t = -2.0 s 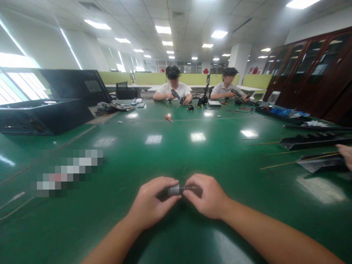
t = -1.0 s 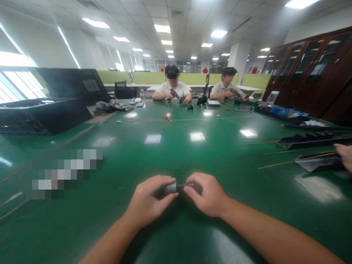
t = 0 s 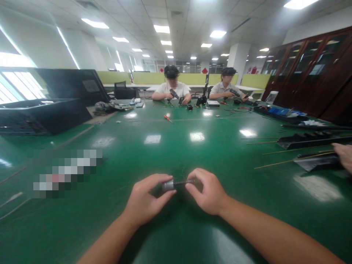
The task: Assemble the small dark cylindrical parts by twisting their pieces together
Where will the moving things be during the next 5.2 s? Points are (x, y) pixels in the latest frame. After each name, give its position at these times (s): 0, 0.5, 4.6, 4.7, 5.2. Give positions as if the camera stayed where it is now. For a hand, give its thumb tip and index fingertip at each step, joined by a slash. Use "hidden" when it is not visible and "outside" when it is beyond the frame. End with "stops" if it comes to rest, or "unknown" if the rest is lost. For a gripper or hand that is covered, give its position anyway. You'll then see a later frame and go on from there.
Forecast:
dark cylindrical part with silver collar: hidden hidden hidden (162, 180) (180, 200)
right hand: (188, 186)/(189, 184) (189, 185)/(190, 183) (180, 208)/(178, 195) (186, 203)/(182, 185) (193, 210)/(188, 189)

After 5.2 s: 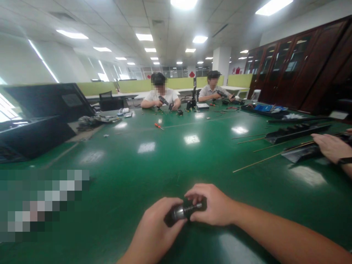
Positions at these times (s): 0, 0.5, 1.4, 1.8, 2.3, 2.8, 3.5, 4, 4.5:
dark cylindrical part with silver collar: (179, 213) (181, 214) (179, 213) (179, 212) (178, 211) (176, 210) (175, 210) (174, 209) (173, 208)
dark coil spring piece: (196, 207) (198, 207) (198, 206) (198, 205) (198, 203) (199, 202) (199, 200) stops
left hand: (181, 218)/(184, 206) (185, 218)/(186, 208) (184, 217)/(185, 207) (184, 217)/(185, 207) (183, 216)/(183, 206) (181, 216)/(182, 205) (180, 214)/(180, 203) (179, 214)/(179, 203) (178, 213)/(178, 201)
right hand: (193, 221)/(186, 200) (191, 215)/(187, 212) (193, 215)/(191, 211) (193, 213)/(192, 210) (194, 211)/(193, 208) (194, 209)/(193, 207) (194, 207)/(193, 206) (194, 207)/(193, 205) (194, 205)/(193, 203)

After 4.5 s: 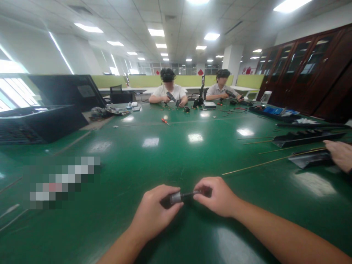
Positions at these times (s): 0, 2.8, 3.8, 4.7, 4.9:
dark coil spring piece: (202, 191) (188, 229) hidden hidden hidden
dark cylindrical part with silver collar: hidden hidden hidden (145, 182) (184, 183)
left hand: (179, 203)/(180, 192) (171, 236)/(172, 208) unknown
right hand: (195, 198)/(194, 196) (193, 240)/(182, 230) (195, 233)/(183, 221) (190, 210)/(185, 196) (192, 203)/(188, 187)

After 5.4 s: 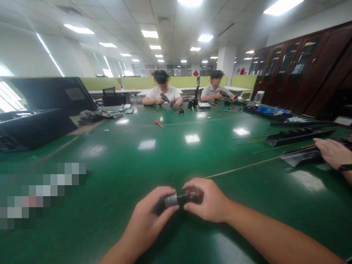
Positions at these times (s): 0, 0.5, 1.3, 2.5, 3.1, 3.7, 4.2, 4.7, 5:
right hand: (186, 209)/(183, 192) (187, 206)/(183, 196) (186, 205)/(183, 203) (186, 205)/(184, 201) (186, 203)/(185, 200) (186, 202)/(185, 200) (188, 199)/(188, 198) (189, 198)/(189, 197) (189, 195)/(189, 196)

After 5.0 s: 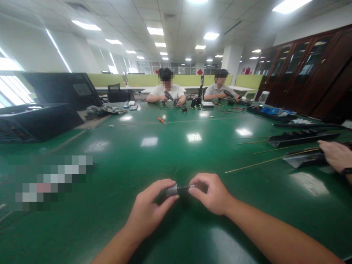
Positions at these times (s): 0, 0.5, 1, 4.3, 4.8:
right hand: (190, 190)/(190, 191) (191, 189)/(192, 190) (192, 187)/(193, 189) (187, 218)/(178, 204) (186, 219)/(177, 202)

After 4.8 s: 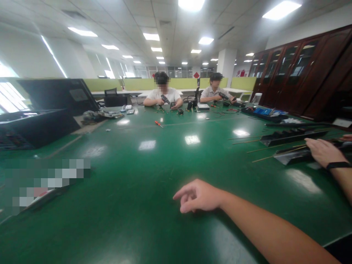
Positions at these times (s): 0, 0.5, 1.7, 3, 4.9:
dark cylindrical part with silver collar: hidden (139, 191) (173, 195) (168, 193) (116, 187)
dark coil spring piece: hidden (147, 185) (188, 192) (188, 189) (191, 185)
right hand: (181, 216)/(173, 202) (184, 196)/(179, 186) (184, 196)/(180, 194) (183, 193)/(180, 193) (184, 188)/(184, 190)

